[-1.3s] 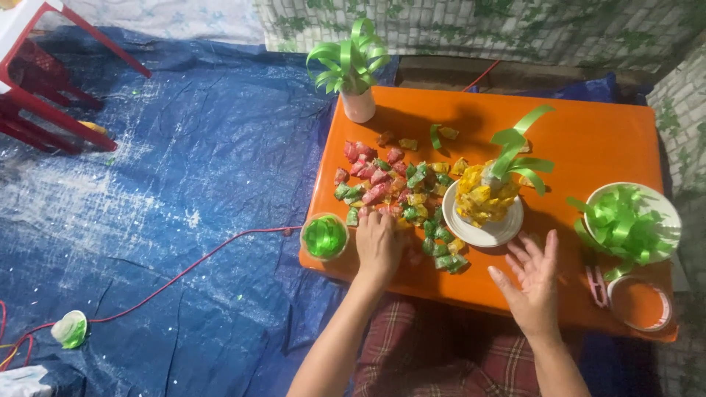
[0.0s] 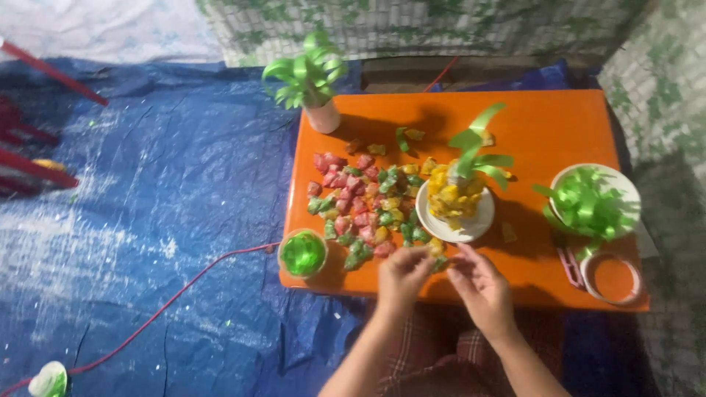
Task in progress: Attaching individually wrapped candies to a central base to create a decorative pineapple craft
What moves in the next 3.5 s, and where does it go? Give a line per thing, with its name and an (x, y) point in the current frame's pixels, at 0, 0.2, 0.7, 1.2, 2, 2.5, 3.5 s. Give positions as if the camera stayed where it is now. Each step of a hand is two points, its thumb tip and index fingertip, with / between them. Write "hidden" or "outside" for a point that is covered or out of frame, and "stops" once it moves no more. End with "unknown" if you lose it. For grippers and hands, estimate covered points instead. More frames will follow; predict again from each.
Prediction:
yellow wrapped candy: (436, 250) (471, 262) (483, 240) hidden hidden hidden hidden
left hand: (434, 260)/(431, 251) (464, 270)/(460, 264) (426, 228)/(417, 207) (426, 217)/(420, 165) (443, 218)/(425, 162) (451, 216)/(429, 165) (454, 220)/(434, 191)
right hand: (452, 275)/(459, 245) (465, 272)/(466, 250) (475, 244)/(485, 231) (461, 235)/(475, 227) (456, 225)/(473, 204) (467, 224)/(473, 215) (466, 213)/(466, 214)

